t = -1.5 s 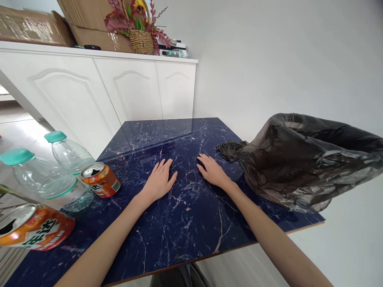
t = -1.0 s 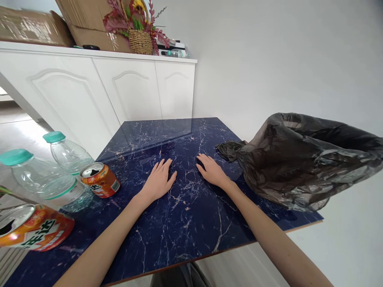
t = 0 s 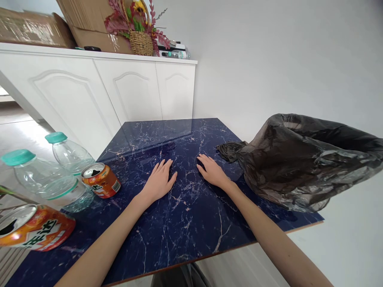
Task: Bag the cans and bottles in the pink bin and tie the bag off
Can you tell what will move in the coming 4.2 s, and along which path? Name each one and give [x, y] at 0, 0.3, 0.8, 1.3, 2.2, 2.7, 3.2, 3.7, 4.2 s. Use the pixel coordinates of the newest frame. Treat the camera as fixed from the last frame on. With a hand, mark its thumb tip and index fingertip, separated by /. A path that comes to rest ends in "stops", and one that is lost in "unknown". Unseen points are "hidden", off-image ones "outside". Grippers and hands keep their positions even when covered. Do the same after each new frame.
pink bin: [296, 171] [296, 171] [296, 171] [296, 171] [296, 174] [250, 204] outside stops
black trash bag: [305, 159] [305, 159] [305, 159] [305, 159] [294, 162] [225, 172] [201, 174] stops
clear bottle with teal cap: [72, 158] [72, 158] [72, 158] [72, 158] [72, 158] [72, 158] [73, 159] [74, 160] [136, 5]
left hand: [177, 173]/[173, 161] [177, 173]/[173, 161] [177, 173]/[173, 161] [177, 173]/[173, 161] [172, 176]/[172, 166] [168, 198]/[168, 186] [99, 148]/[97, 136] [82, 131]/[66, 130] unknown
right hand: [197, 165]/[195, 158] [197, 166]/[195, 158] [197, 166]/[196, 158] [197, 165]/[195, 158] [314, 156]/[309, 148] [260, 183]/[256, 178] [314, 183]/[294, 163] [252, 189]/[248, 187] [253, 190]/[248, 189]

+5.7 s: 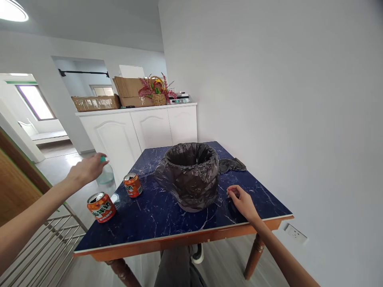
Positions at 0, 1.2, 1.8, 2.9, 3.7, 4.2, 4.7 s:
clear bottle with teal cap: [106, 177] [189, 163] stops
orange soda can: [133, 185] [133, 185] [146, 132] [183, 160] hidden hidden hidden
orange soda can: [102, 207] [102, 207] [102, 207] hidden [194, 155] stops
left hand: [112, 152]/[107, 152] [137, 168]/[134, 165] [144, 136]/[134, 119] unknown

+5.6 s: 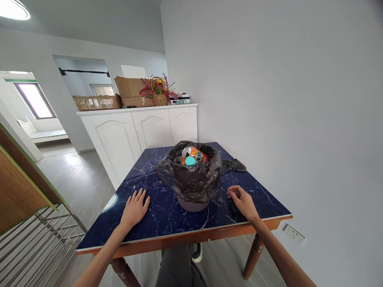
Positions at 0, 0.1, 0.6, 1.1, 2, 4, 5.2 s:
black trash bag: [191, 176] [191, 176] [191, 176] [192, 175] [191, 139] [134, 200] [155, 239]
left hand: [148, 199]/[145, 191] [148, 199]/[145, 191] [150, 197]/[148, 192] [161, 154]/[167, 162] [156, 113]/[150, 109] [79, 171]/[61, 163] [113, 187]/[109, 203]
right hand: [230, 191]/[229, 191] [230, 191]/[229, 191] [227, 189]/[227, 190] [220, 163]/[221, 170] [224, 117]/[230, 113] [207, 165]/[213, 169] [203, 176]/[199, 182]

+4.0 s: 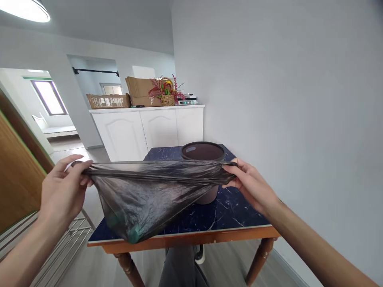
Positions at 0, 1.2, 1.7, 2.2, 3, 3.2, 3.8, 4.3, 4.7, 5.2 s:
black trash bag: [150, 195] [169, 234] [170, 246] [166, 238] [166, 239] [168, 231] [171, 221] [168, 229] [167, 240] [165, 238]
left hand: [99, 165]/[83, 156] [130, 182]/[125, 196] [168, 209]/[163, 193] unknown
right hand: [221, 165]/[226, 169] [216, 175]/[211, 181] [179, 191]/[164, 190] [190, 166]/[182, 170] [158, 192]/[154, 197] [181, 167]/[172, 168] [205, 187]/[192, 178] [187, 165]/[186, 177] [164, 198]/[164, 199] [167, 186]/[171, 182]

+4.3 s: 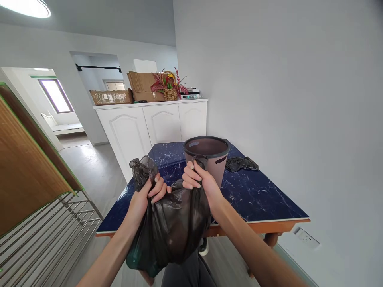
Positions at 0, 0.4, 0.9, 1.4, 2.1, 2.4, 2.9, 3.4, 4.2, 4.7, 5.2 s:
black trash bag: [171, 222] [170, 232] [167, 231] [174, 241] [176, 239] [177, 237] [176, 238] [172, 239] [162, 248] [223, 199] [255, 172]
left hand: [158, 171]/[155, 189] [178, 181]/[169, 178] [167, 171]/[159, 186] [180, 198]/[161, 173] [177, 198]/[175, 206] [177, 197]/[178, 205] [174, 173]/[177, 176] [148, 185]/[149, 188] [152, 186]/[162, 186] [150, 190]/[155, 197] [158, 196]/[158, 202]
right hand: [189, 159]/[187, 171] [165, 192]/[166, 193] [168, 180]/[173, 176] unknown

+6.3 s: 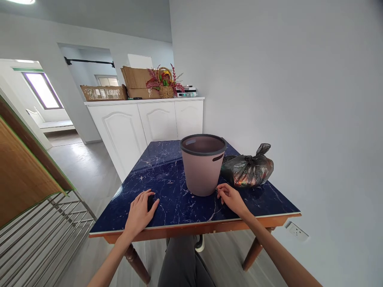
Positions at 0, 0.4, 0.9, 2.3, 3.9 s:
black trash bag: [228, 161] [228, 161] [228, 161] [218, 157] [190, 229]
left hand: [158, 200]/[155, 196] [157, 200]/[155, 195] [157, 200]/[156, 195] [156, 201]/[156, 195] [141, 169]/[144, 174]
right hand: [216, 189]/[216, 190] [219, 192]/[217, 180] [216, 194]/[210, 180] [215, 146]/[214, 145] unknown

